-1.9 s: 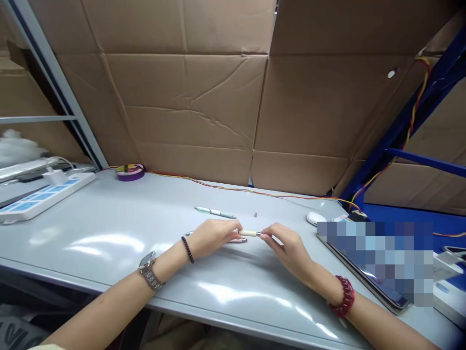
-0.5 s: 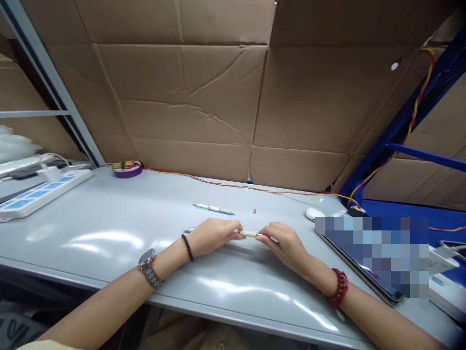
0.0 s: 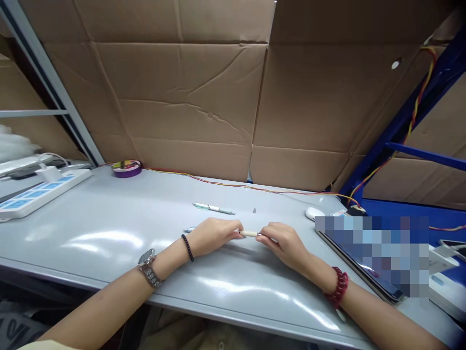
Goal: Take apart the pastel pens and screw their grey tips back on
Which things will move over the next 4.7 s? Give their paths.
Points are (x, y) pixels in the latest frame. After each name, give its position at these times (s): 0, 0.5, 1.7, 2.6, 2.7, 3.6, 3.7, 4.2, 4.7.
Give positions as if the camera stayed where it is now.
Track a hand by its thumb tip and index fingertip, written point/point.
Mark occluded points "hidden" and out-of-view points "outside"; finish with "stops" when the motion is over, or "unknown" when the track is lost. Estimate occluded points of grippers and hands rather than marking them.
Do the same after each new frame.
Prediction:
cream pen: (246, 233) (247, 235) (227, 285) (243, 294) (245, 296) (219, 245) (220, 245) (224, 245) (224, 245)
mint green pen: (214, 208) (214, 208) (214, 208) (214, 208) (214, 208) (214, 208) (214, 208) (221, 205) (224, 194)
grey pen tip: (259, 235) (259, 236) (243, 271) (242, 248) (242, 249) (247, 247) (248, 246) stops
left hand: (242, 234)/(239, 235) (243, 235)/(240, 236) (220, 308)/(225, 315) (250, 331)/(247, 325) (251, 331)/(248, 325) (219, 209)/(222, 206) (219, 206)/(220, 203) (220, 208)/(214, 209) (220, 203)/(217, 207)
right hand: (260, 236)/(263, 244) (258, 240)/(266, 245) (225, 302)/(213, 277) (236, 257)/(236, 276) (237, 259)/(237, 278) (242, 249)/(243, 253) (245, 241)/(242, 241) (259, 218)/(249, 214) (264, 216)/(263, 217)

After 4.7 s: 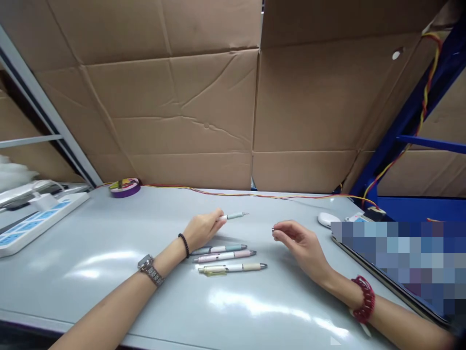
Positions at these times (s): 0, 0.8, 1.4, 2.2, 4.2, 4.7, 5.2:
cream pen: (233, 268) (233, 268) (233, 268) (233, 268) (233, 268) (230, 257) (234, 223)
mint green pen: (229, 217) (250, 239) (251, 240) (252, 246) (250, 295) (230, 266) (234, 229)
pink pen: (225, 256) (225, 256) (225, 256) (225, 256) (225, 256) (231, 251) (235, 219)
light blue pen: (219, 249) (219, 249) (219, 249) (219, 249) (219, 249) (228, 244) (236, 215)
grey pen tip: (273, 229) (267, 241) (270, 240) (269, 245) (272, 264) hidden hidden
left hand: (224, 219)/(222, 223) (243, 241)/(234, 244) (247, 243)/(236, 247) (246, 244)/(235, 246) outside (230, 277)/(225, 236) (239, 229)/(235, 213)
right hand: (276, 231)/(274, 232) (271, 246)/(267, 242) (269, 248)/(263, 236) (269, 243)/(269, 254) (255, 282)/(260, 277) (241, 268)/(236, 239) (239, 221)/(233, 207)

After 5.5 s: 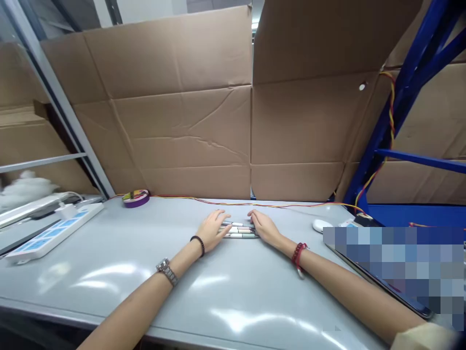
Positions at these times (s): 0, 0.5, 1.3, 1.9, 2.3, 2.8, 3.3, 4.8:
cream pen: (239, 230) (238, 233) (225, 232) stops
pink pen: (240, 227) (238, 228) (242, 229) (252, 250) (250, 247) (252, 244) (249, 244) (252, 241)
left hand: (231, 226)/(231, 217) (236, 237)/(237, 223) (237, 230)/(234, 231) (250, 259)/(246, 252) (246, 246)/(242, 252) (246, 248)/(250, 242) (243, 247)/(250, 243) (238, 246)/(256, 240)
right hand: (253, 214)/(247, 217) (245, 222)/(242, 225) (259, 224)/(264, 242) (262, 246)/(266, 257) (259, 251)/(259, 249) (258, 241)/(257, 248) (256, 246)/(254, 245) (258, 237)/(256, 240)

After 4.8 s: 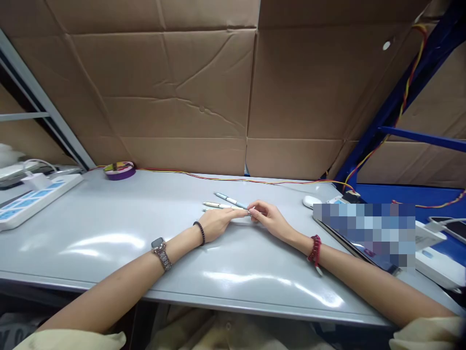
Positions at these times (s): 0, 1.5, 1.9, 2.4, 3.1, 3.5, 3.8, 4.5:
pink pen: (244, 214) (237, 215) (238, 216) (237, 216) (236, 222) (222, 228) stops
left hand: (229, 219)/(247, 213) (238, 217)/(236, 216) (237, 218)/(236, 217) (237, 218)/(235, 217) (237, 220)/(234, 221) (229, 211)/(229, 210) (231, 207)/(229, 207) (238, 217)/(239, 209)
right hand: (250, 211)/(247, 213) (255, 210)/(252, 213) (256, 209)/(255, 212) (251, 219)/(249, 218) (253, 212)/(250, 212) (250, 215)/(249, 215) (253, 210)/(250, 214) (256, 208)/(255, 218)

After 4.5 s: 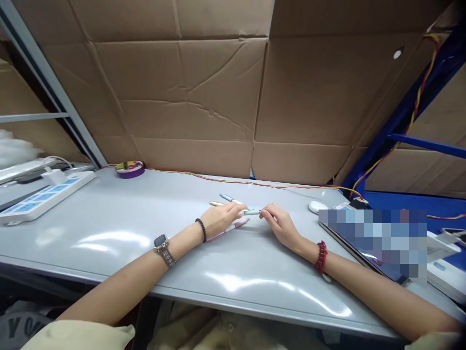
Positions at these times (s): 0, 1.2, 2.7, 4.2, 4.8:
cream pen: (217, 204) (217, 204) (217, 204) (246, 208) (246, 210)
mint green pen: (248, 212) (246, 216) (247, 213) (228, 224) (228, 224)
left hand: (244, 219)/(245, 211) (244, 221)/(240, 216) (243, 221)/(251, 214) (236, 209)/(237, 209) (237, 210)/(237, 212)

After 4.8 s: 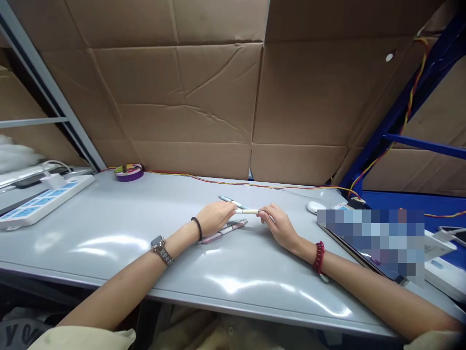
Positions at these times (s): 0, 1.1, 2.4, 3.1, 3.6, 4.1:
cream pen: (244, 211) (246, 221) (232, 219) hidden hidden hidden
light blue pen: (233, 202) (233, 202) (238, 205) (253, 211) stops
grey pen tip: (259, 212) (256, 221) (248, 229) stops
left hand: (236, 212)/(236, 214) (242, 224)/(239, 221) (234, 212)/(233, 211) (244, 212)/(244, 212) (246, 213)/(240, 214) (248, 219)/(252, 212)
right hand: (261, 212)/(257, 220) (253, 223)/(253, 219) (261, 206)/(272, 222) (266, 207)/(271, 222) (262, 210)/(262, 213) (261, 212)/(264, 219)

